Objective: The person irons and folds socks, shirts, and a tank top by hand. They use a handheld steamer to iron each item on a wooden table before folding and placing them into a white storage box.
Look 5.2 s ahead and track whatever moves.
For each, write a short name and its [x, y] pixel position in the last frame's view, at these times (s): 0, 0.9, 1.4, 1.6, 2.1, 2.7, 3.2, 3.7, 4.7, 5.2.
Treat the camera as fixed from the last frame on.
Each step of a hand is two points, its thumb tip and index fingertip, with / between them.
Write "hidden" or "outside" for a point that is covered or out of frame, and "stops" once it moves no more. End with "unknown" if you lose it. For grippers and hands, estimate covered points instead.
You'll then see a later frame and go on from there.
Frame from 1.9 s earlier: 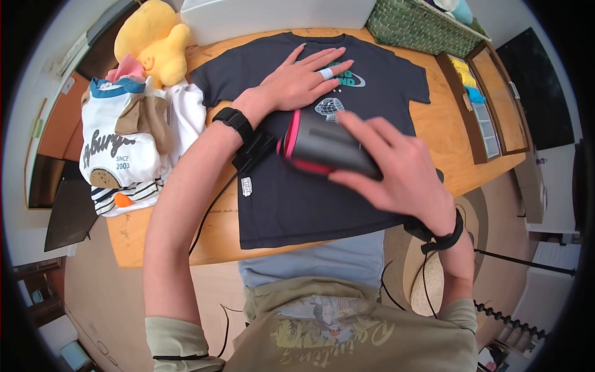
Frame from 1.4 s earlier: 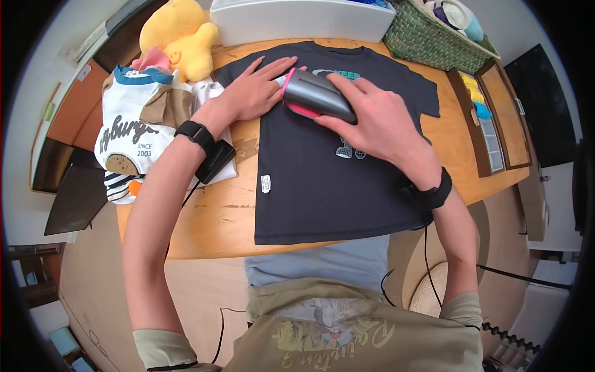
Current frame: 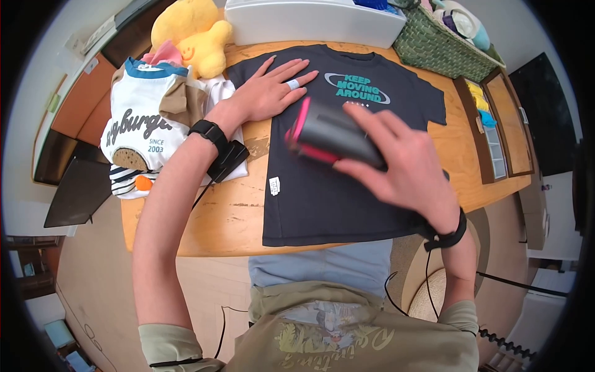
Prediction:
gray and pink handheld steamer: [346, 137] [364, 165] [362, 223] [388, 155] [409, 112] [396, 208] [422, 163] [369, 127] [349, 135] [355, 92]
right hand: [344, 166]/[352, 107] [366, 187]/[362, 140] [364, 239]/[355, 190] [389, 183]/[396, 128] [407, 132]/[413, 96] [395, 227]/[392, 182] [419, 193]/[438, 141] [371, 151]/[382, 106] [384, 141]/[366, 134] [383, 102]/[372, 112]

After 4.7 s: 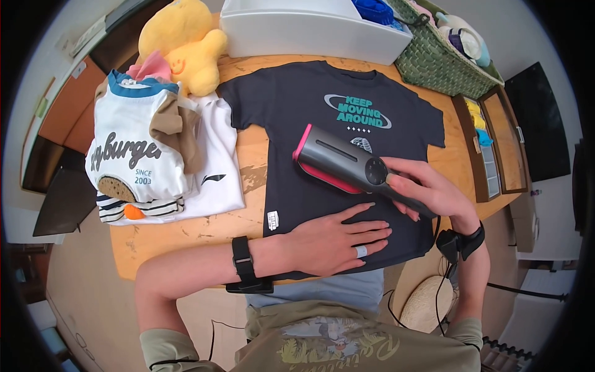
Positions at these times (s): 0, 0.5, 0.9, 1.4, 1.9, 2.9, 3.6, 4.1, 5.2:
gray and pink handheld steamer: [353, 167] [361, 120] [379, 104] [408, 105] [433, 102] [343, 97] [390, 86] [411, 204] [425, 108]
right hand: [391, 176]/[370, 165] [391, 133]/[377, 140] [408, 116]/[393, 121] [432, 116]/[421, 126] [453, 113]/[443, 126] [376, 102]/[365, 114] [431, 102]/[406, 96] [444, 213]/[423, 195] [448, 114]/[439, 124]

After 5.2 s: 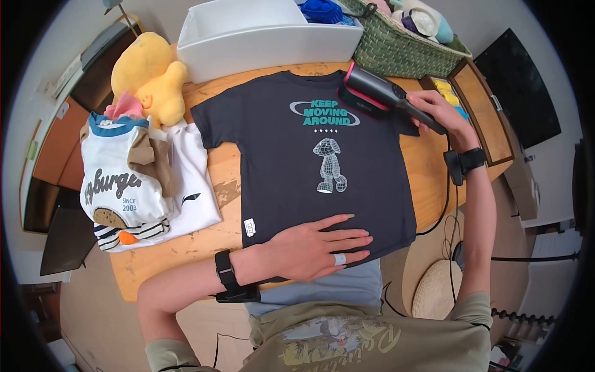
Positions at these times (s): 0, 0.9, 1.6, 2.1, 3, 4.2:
gray and pink handheld steamer: [385, 96] [338, 184] [330, 99] [319, 102] [305, 126] [397, 200]
right hand: [409, 96]/[403, 108] [375, 179]/[356, 166] [357, 97]/[347, 101] [355, 103]/[341, 100] [338, 122]/[327, 118] [428, 200]/[413, 186]

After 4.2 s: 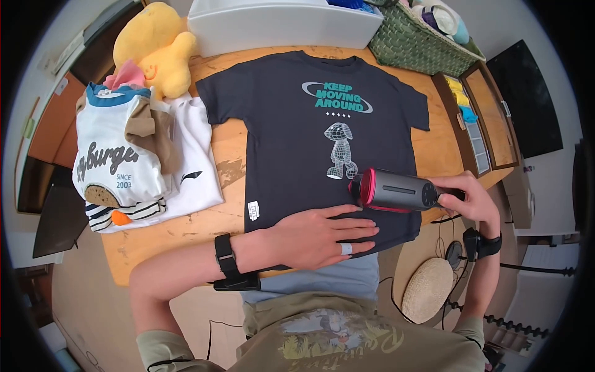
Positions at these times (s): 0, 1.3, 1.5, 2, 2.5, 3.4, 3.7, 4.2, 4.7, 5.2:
gray and pink handheld steamer: [407, 193] [392, 87] [363, 135] [316, 143] [306, 80] [437, 96] [455, 131] [455, 127] [455, 115] [460, 124]
right hand: [438, 196]/[423, 180] [423, 93]/[410, 98] [403, 137]/[385, 125] [354, 144]/[340, 134] [336, 81]/[328, 82] [456, 116]/[446, 118] [474, 148]/[464, 156] [474, 141]/[463, 149] [469, 132]/[477, 127] [416, 110]/[426, 115]

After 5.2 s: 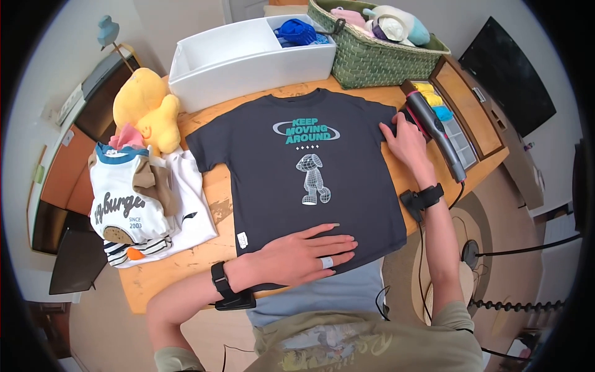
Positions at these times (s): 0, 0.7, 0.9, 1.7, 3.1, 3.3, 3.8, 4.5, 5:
dark navy printed T-shirt: [311, 178] [312, 177] [312, 172] [306, 192] [301, 133] [280, 146] [304, 287] [304, 153] [296, 157]
left hand: [334, 274]/[353, 253] [341, 257]/[360, 236] [348, 218]/[358, 181] [314, 73]/[327, 75] unknown
right hand: [384, 124]/[396, 127] [393, 128]/[398, 131] [396, 124]/[397, 124] [369, 154]/[368, 121] [512, 165]/[514, 153] [544, 175]/[546, 158] [546, 191]/[536, 170] [365, 81]/[365, 68] [320, 209]/[312, 165]

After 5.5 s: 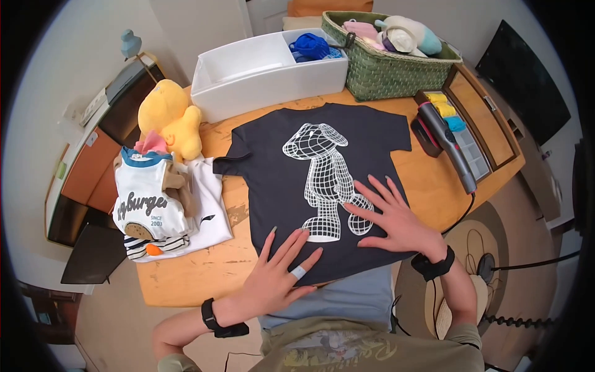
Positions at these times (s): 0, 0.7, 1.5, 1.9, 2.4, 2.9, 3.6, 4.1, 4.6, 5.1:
left hand: [313, 290]/[320, 250] [276, 292]/[284, 282] [236, 166]/[222, 153] [227, 149]/[216, 148] [282, 145]/[276, 137] [263, 139]/[264, 120] [267, 120]/[262, 118] [266, 124]/[261, 119] [270, 156]/[259, 144] [289, 269]/[288, 249]
right hand: [359, 245]/[346, 206] [375, 237]/[370, 200] [400, 143]/[411, 134] [396, 124]/[405, 121] [389, 117]/[395, 105] [368, 137]/[367, 123] [368, 143]/[369, 133] [369, 146]/[364, 140] [376, 137]/[371, 131] [292, 132]/[307, 135]

